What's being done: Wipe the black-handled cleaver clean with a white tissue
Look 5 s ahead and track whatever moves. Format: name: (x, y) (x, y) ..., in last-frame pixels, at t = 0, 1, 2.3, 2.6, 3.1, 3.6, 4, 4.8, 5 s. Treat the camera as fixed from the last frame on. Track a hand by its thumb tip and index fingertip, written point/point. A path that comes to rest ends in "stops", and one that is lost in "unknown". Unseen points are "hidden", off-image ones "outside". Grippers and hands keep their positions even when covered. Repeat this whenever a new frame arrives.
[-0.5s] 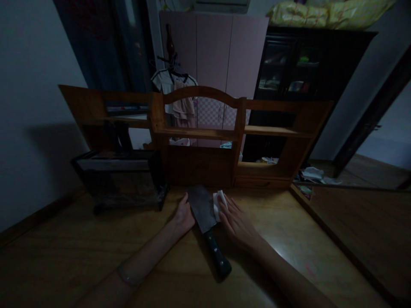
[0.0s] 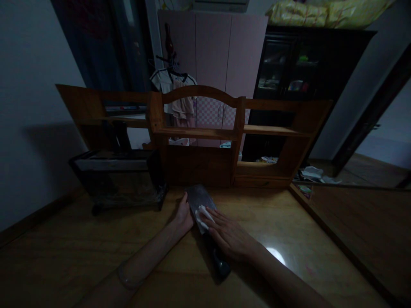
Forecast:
white tissue: (204, 218) (217, 205) (221, 203) (203, 217) (204, 217) (211, 210) (209, 211) (221, 200) (213, 206)
right hand: (212, 231)/(200, 216) (217, 223)/(215, 202) (216, 220)/(218, 196) (206, 239)/(202, 210) (207, 234)/(201, 211) (211, 228)/(208, 205) (212, 226)/(206, 208) (218, 215)/(222, 193) (211, 227)/(214, 197)

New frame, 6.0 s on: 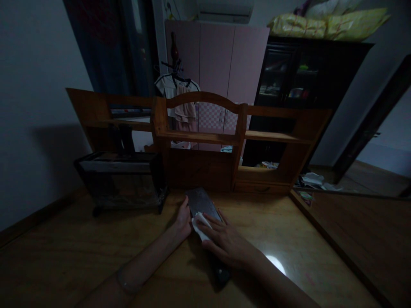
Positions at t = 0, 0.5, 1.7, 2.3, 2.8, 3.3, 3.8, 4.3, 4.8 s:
white tissue: (202, 226) (219, 206) (232, 208) (210, 220) (206, 220) (207, 218) (212, 213) stops
right hand: (206, 246)/(196, 223) (215, 223)/(218, 200) (226, 211)/(225, 199) (222, 236)/(205, 213) (212, 235)/(201, 216) (212, 231)/(201, 218) (216, 225)/(207, 211) stops

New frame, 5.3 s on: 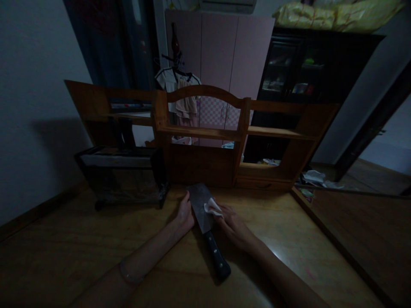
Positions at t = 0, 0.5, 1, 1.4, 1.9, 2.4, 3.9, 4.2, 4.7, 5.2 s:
white tissue: (213, 208) (208, 212) (208, 213) (214, 208) (214, 208) (203, 218) (200, 219) (207, 213) (215, 206) (203, 218)
right hand: (217, 218)/(207, 207) (213, 227)/(202, 210) (211, 226)/(202, 211) (215, 221)/(208, 205) (216, 220)/(209, 204) (210, 232)/(198, 215) (208, 232)/(196, 215) (211, 225)/(202, 211) (216, 219)/(209, 206) (210, 232)/(199, 215)

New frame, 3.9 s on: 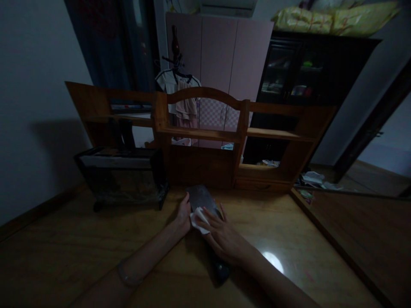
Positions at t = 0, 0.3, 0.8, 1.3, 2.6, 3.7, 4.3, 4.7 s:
white tissue: (200, 220) (206, 214) (214, 207) (203, 219) (208, 212) (206, 216) (214, 208) (213, 207)
right hand: (207, 233)/(196, 217) (211, 227)/(201, 212) (216, 220)/(208, 207) (210, 233)/(199, 216) (212, 226)/(203, 210) (210, 231)/(199, 215) (216, 221)/(209, 207) (216, 221)/(208, 205)

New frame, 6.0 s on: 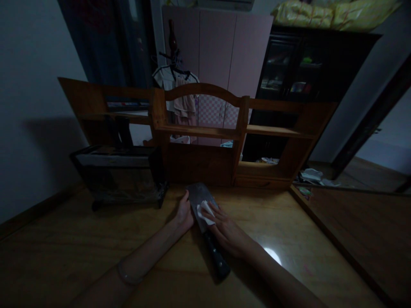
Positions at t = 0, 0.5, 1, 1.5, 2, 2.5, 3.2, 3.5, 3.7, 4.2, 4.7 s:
white tissue: (206, 212) (206, 212) (207, 211) (212, 207) (214, 203) (205, 214) (212, 206) (202, 218) (210, 210) (224, 198) (204, 212)
right hand: (210, 226)/(201, 211) (211, 225)/(201, 211) (211, 224)/(203, 210) (214, 219)/(207, 204) (216, 219)/(209, 202) (210, 228)/(200, 213) (216, 218)/(205, 205) (208, 230)/(196, 216) (213, 221)/(203, 210) (224, 210)/(217, 196) (210, 227)/(198, 212)

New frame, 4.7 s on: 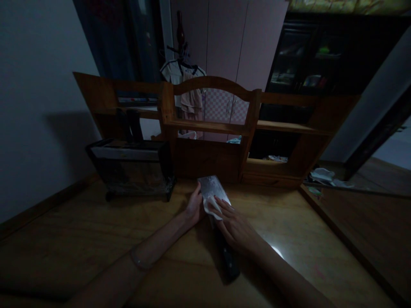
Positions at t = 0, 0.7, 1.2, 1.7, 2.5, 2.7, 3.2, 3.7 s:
white tissue: (213, 207) (224, 207) (214, 212) (227, 204) (216, 212) (215, 216) (224, 205) (213, 213)
left hand: (204, 184)/(218, 189) (211, 188)/(221, 192) (213, 190)/(219, 198) (212, 188)/(222, 193) (210, 187)/(221, 198) (210, 187)/(220, 196) (210, 185)/(222, 191) (208, 186)/(218, 196)
right hand: (218, 222)/(207, 207) (225, 220)/(218, 205) (221, 228)/(210, 214) (228, 214)/(222, 205) (223, 225)/(210, 217) (224, 228)/(217, 234) (226, 214)/(218, 203) (220, 230)/(207, 213)

